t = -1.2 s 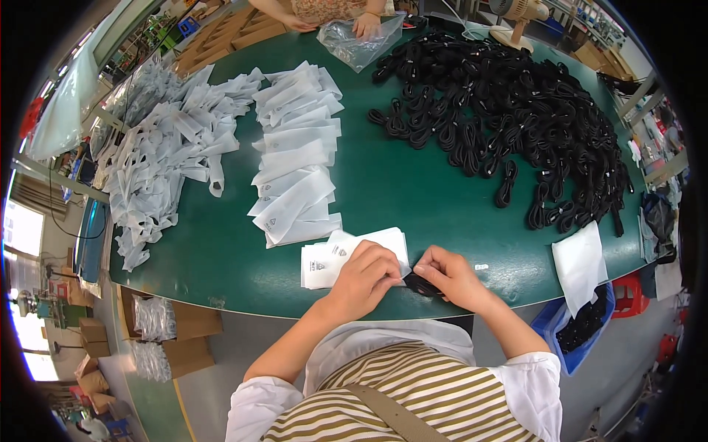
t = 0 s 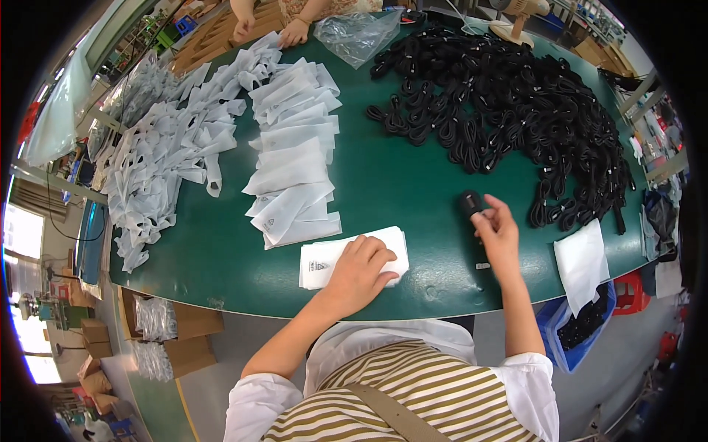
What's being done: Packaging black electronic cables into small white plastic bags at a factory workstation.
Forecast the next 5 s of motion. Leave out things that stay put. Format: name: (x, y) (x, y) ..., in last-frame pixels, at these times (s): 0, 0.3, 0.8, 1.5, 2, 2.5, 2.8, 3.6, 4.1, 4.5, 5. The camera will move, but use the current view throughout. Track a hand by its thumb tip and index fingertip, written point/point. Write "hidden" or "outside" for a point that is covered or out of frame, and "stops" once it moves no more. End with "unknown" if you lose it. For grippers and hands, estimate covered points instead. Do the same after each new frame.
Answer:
coiled black cable: (476, 212) (425, 264) (412, 274) hidden hidden hidden hidden hidden hidden hidden hidden
small white plastic bag: (352, 259) (352, 260) (352, 264) (266, 203) (269, 145) (289, 159) (289, 159) (289, 159) hidden hidden hidden
coiled black cable: hidden hidden hidden hidden (475, 156) (458, 177) (441, 249) (401, 265) hidden hidden hidden
small white plastic bag: hidden hidden hidden (354, 261) (354, 261) (354, 261) (353, 261) (364, 262) (268, 152) (285, 155) (285, 155)
coiled black cable: hidden hidden hidden hidden hidden hidden (449, 153) (449, 153) (458, 148) (450, 180) (430, 260)
left hand: (391, 268)/(389, 257) (384, 268)/(381, 263) (390, 279)/(389, 275) (233, 188)/(254, 176) (249, 113)/(245, 115) (392, 264)/(391, 255) (388, 265)/(383, 263) (380, 268)/(373, 264) (235, 142)/(243, 136) (367, 235)/(363, 223) (388, 265)/(384, 259)
right hand: (476, 221)/(484, 198) (431, 268)/(429, 245) (409, 276)/(409, 266) (464, 171)/(473, 153) (477, 172)/(484, 159) (466, 188)/(473, 185) (454, 263)/(462, 258) (400, 281)/(397, 255) (442, 163)/(449, 146) (460, 189)/(463, 176) (442, 265)/(441, 248)

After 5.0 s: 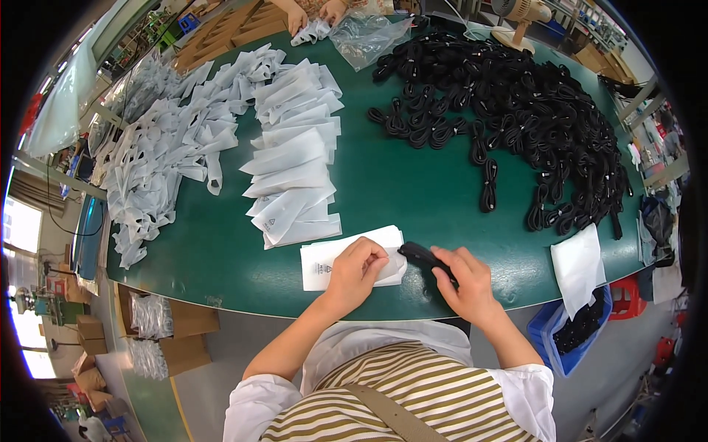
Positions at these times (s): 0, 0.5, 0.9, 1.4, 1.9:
coiled black cable: (428, 261) (409, 270) (276, 206) hidden hidden
small white plastic bag: (352, 261) (358, 266) (278, 216) (269, 164) (288, 154)
left hand: (385, 266)/(382, 259) (383, 266)/(381, 262) (260, 195)/(275, 189) (237, 145)/(245, 139) (302, 227)/(297, 181)
right hand: (440, 266)/(439, 249) (407, 274)/(404, 251) (456, 206)/(454, 192) (461, 199)/(458, 193) (437, 212)/(432, 206)

